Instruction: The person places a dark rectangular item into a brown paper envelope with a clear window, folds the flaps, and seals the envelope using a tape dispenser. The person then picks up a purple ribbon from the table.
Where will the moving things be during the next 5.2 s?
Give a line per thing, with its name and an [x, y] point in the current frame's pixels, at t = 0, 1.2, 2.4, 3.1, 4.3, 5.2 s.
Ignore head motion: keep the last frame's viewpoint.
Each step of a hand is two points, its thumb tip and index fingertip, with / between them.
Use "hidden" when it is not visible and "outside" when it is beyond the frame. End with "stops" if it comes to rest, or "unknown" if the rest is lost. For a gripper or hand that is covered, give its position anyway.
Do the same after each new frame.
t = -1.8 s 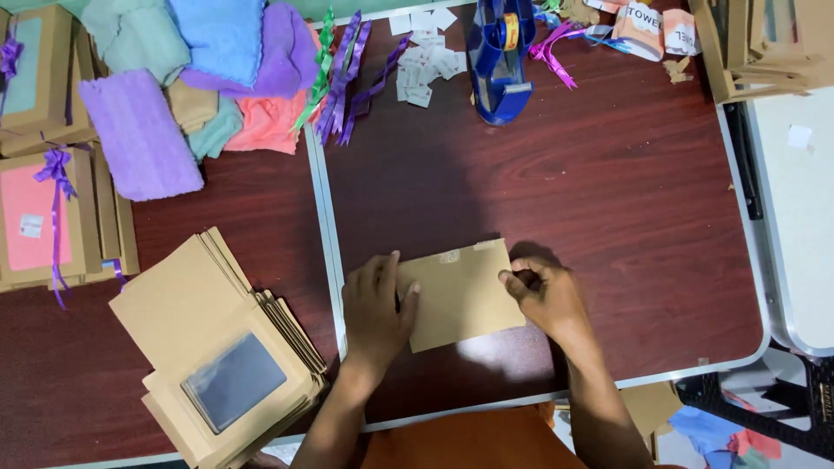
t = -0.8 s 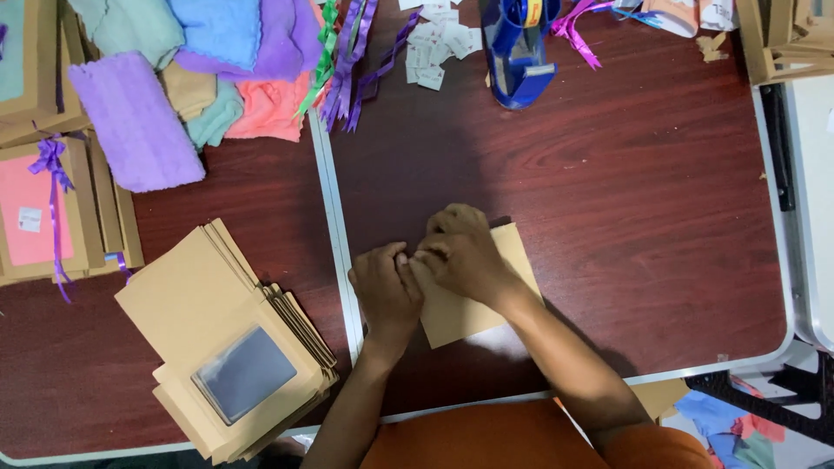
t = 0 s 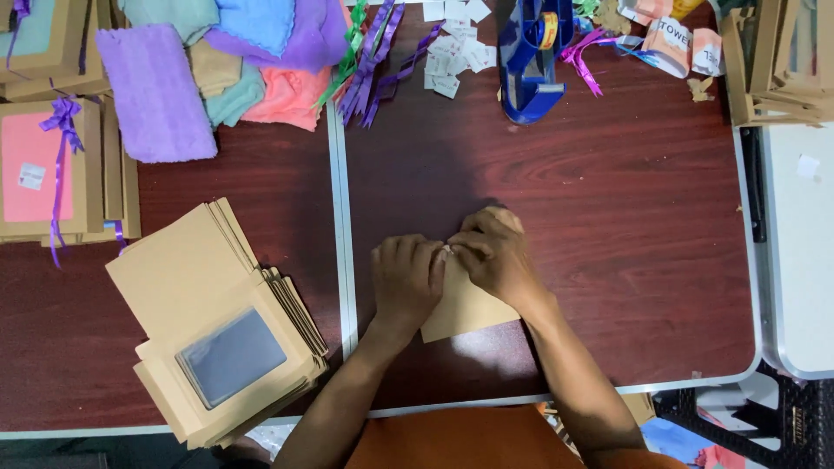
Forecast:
brown paper envelope box with clear window: [465, 283] [461, 285] [452, 312] [449, 346] [455, 348] [444, 347]
left hand: [442, 251]/[437, 244] [464, 242]/[457, 241] [449, 266]/[432, 256] [430, 317]/[439, 301] [429, 322]/[429, 280] [406, 312]/[428, 312]
right hand: [455, 247]/[453, 243] [481, 237]/[480, 228] [483, 279]/[481, 259] [474, 298]/[470, 298] [477, 297]/[475, 307] [520, 348]/[491, 347]

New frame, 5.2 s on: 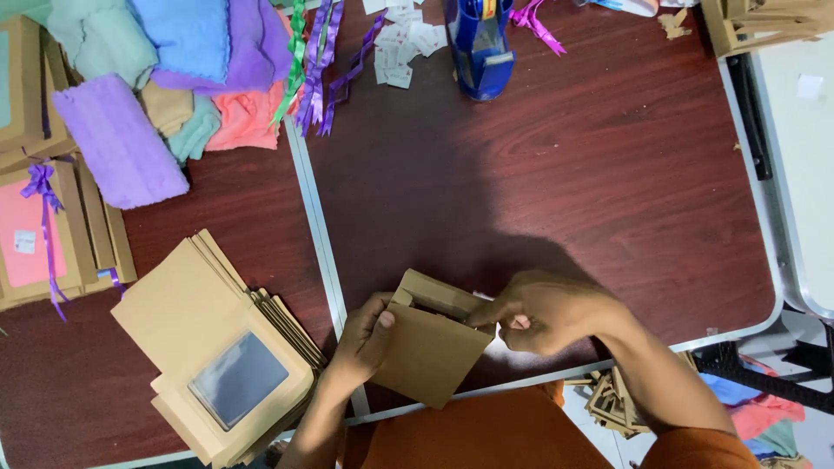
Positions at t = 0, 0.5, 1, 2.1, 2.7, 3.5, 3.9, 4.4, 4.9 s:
brown paper envelope box with clear window: [429, 339] [422, 333] [425, 336] [441, 363] [383, 277] [427, 256] [425, 234] [416, 204] [413, 202]
left hand: [386, 310]/[414, 305] [367, 290]/[409, 298] [377, 294]/[419, 291] [412, 313]/[427, 329] [381, 313]/[386, 299] [405, 253]/[372, 221] [395, 264]/[357, 228] [405, 254]/[384, 234] [366, 167]/[333, 136]
right hand: [503, 330]/[474, 332] [485, 311]/[475, 315] [471, 304]/[447, 290] [424, 302]/[408, 301] [475, 247]/[486, 256] [483, 239]/[480, 231] [489, 241]/[486, 237] [492, 206]/[501, 190] [324, 443]/[369, 437]

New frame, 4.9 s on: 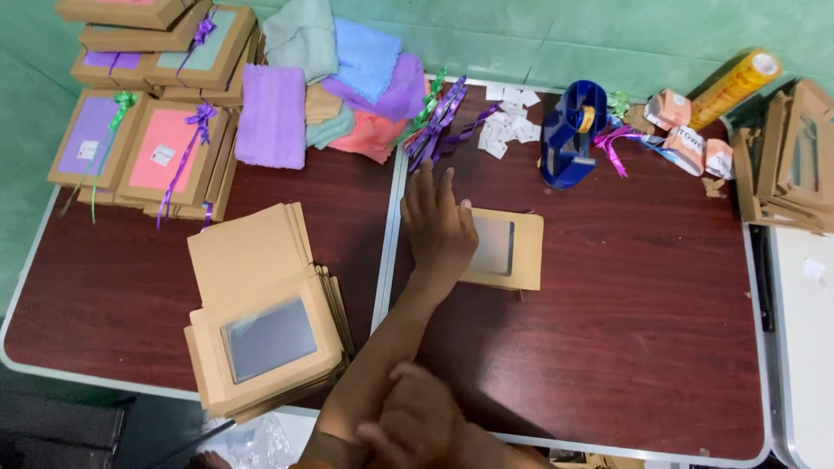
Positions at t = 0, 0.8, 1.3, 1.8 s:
left hand: [463, 206]/[450, 174] [452, 185]/[436, 155] [425, 180]/[404, 153] [417, 181]/[397, 154]
right hand: [370, 408]/[403, 422] [371, 394]/[400, 375] [345, 400]/[377, 416] [347, 376]/[383, 384]

